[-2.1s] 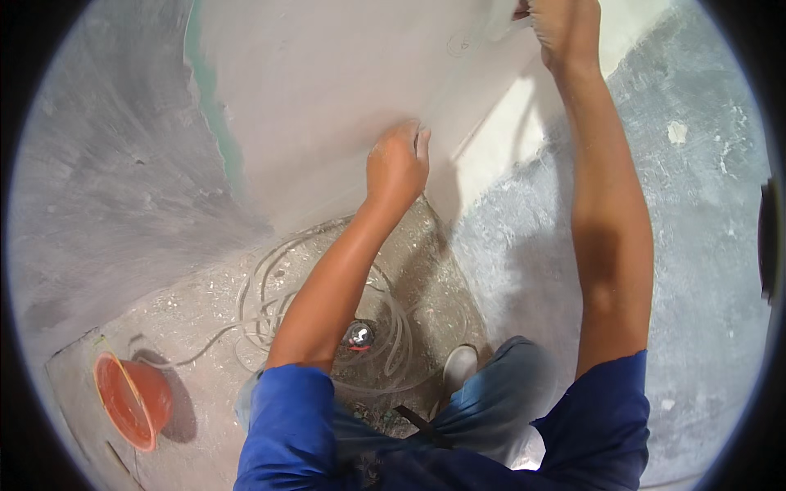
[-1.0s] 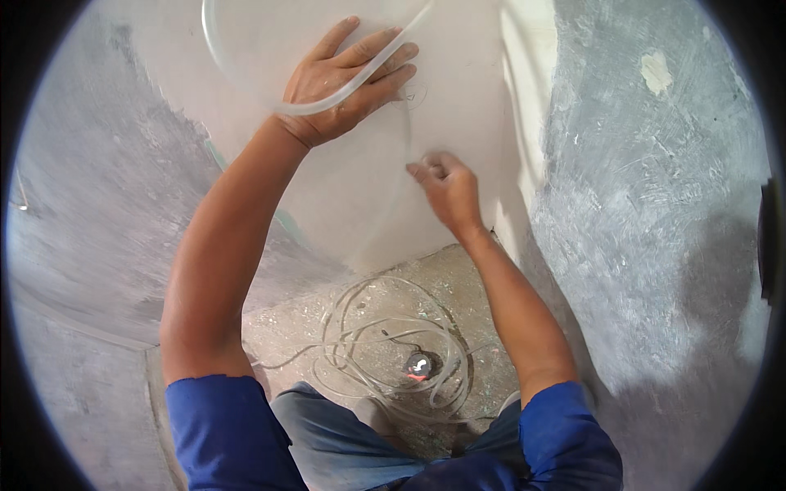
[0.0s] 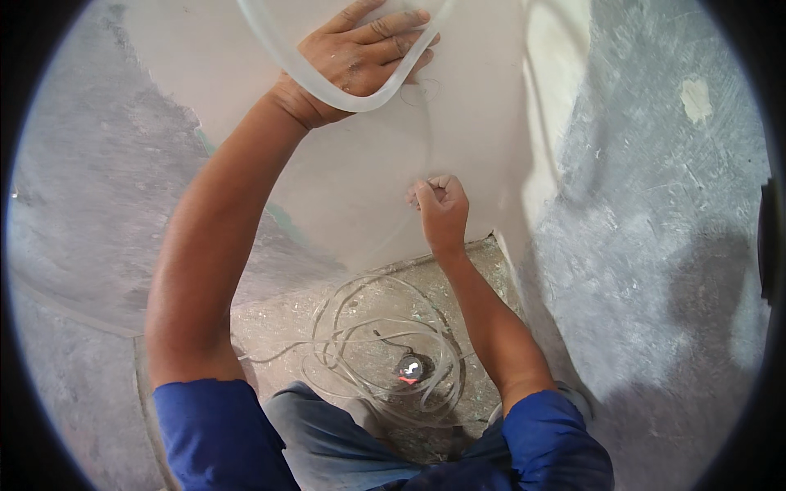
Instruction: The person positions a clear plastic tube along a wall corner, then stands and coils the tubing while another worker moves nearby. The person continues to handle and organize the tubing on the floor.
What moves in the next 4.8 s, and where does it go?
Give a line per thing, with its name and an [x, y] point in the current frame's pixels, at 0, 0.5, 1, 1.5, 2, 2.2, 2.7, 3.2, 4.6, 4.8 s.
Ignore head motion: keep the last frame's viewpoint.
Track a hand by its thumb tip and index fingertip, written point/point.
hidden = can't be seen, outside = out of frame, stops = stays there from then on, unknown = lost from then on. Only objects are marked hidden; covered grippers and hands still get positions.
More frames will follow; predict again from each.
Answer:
left hand: [402, 76]/[430, 52] [402, 69]/[413, 44] [408, 71]/[421, 37] [410, 63]/[409, 11] [407, 58]/[406, 0] [408, 57]/outside [411, 58]/outside [408, 51]/outside stops
right hand: [419, 183]/[425, 189] [427, 179]/[424, 186] [429, 192]/[420, 203] [434, 187]/[424, 199] [438, 172]/[427, 185] stops

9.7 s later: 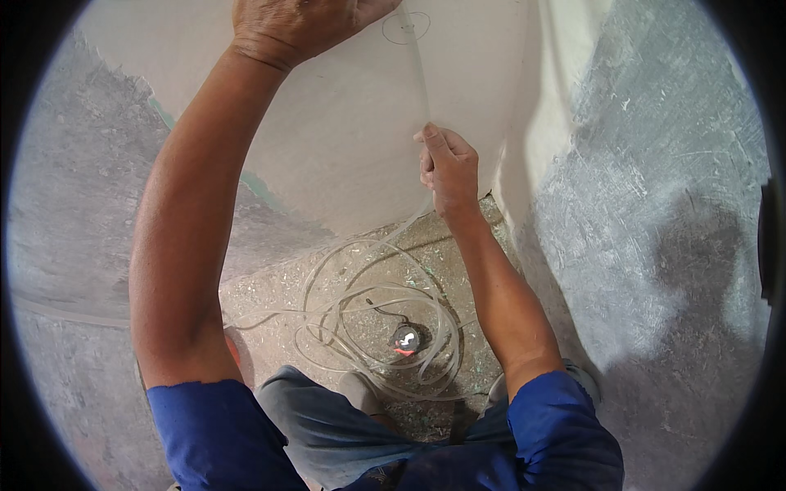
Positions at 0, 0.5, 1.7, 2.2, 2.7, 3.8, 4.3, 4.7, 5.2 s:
right hand: [427, 125]/[416, 140] [429, 125]/[416, 140] [428, 125]/[416, 141] [425, 126]/[415, 142] [423, 124]/[412, 139] [421, 121]/[415, 148] [425, 116]/[420, 147] [427, 119]/[423, 153] [429, 118]/[430, 157]

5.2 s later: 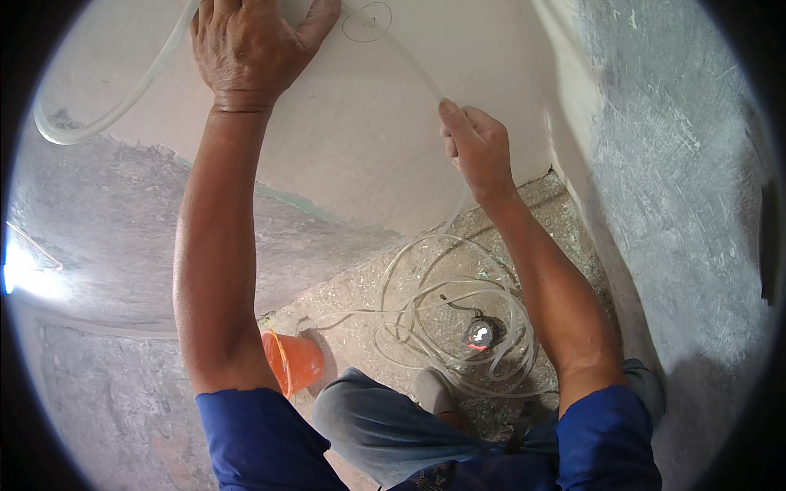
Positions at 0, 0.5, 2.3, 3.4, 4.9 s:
clear plastic tube: [429, 80] [427, 75] [423, 71] [423, 70] [415, 59]
right hand: [443, 104]/[457, 144] [442, 96]/[465, 138] [437, 94]/[460, 135] [437, 94]/[462, 137] [447, 93]/[449, 123]

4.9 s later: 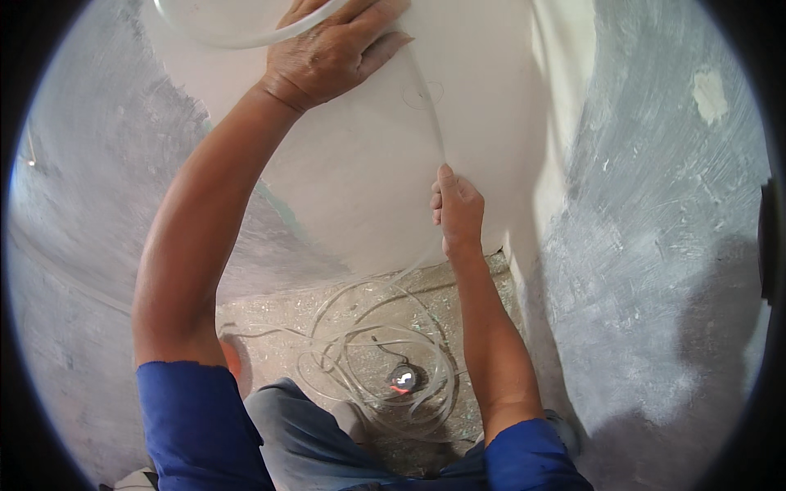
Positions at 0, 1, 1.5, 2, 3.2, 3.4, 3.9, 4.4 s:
clear plastic tube: [438, 135] [438, 136] [435, 139] [435, 139] [431, 132] [420, 129] [414, 126] [415, 122]
left hand: [394, 36]/[403, 1] [395, 40]/[401, 3] [397, 34]/outside [401, 27]/[389, 6] [402, 12]/[393, 5] [407, 12]/[399, 5] [397, 21]/[406, 12] [432, 171]/[403, 139]
right hand: [444, 167]/[436, 191] [445, 166]/[436, 190] [445, 167]/[434, 191] [445, 165]/[436, 192] [455, 161]/[447, 173] [499, 80]/[485, 92] outside outside

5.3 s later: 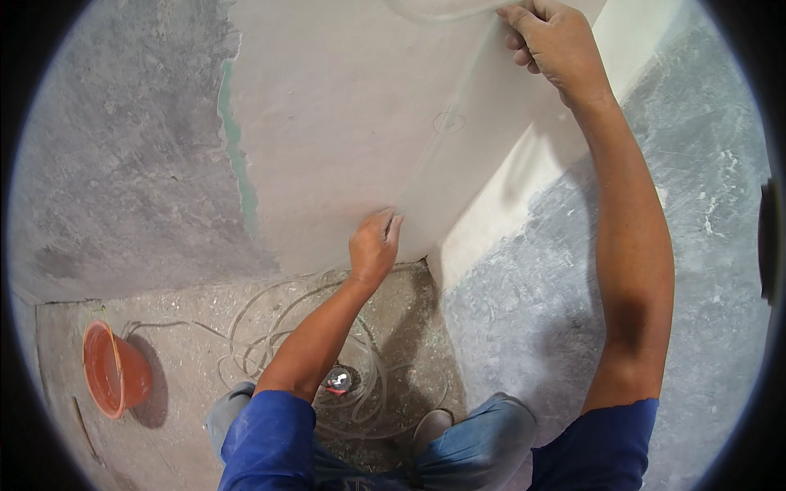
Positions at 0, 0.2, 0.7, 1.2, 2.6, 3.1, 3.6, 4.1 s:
right hand: [510, 4]/[511, 26] [511, 7]/[511, 27] [509, 5]/[511, 26] [510, 7]/[511, 26] [507, 8]/[510, 27] [507, 15]/[509, 35] [505, 22]/[508, 41] [504, 26]/[508, 47]

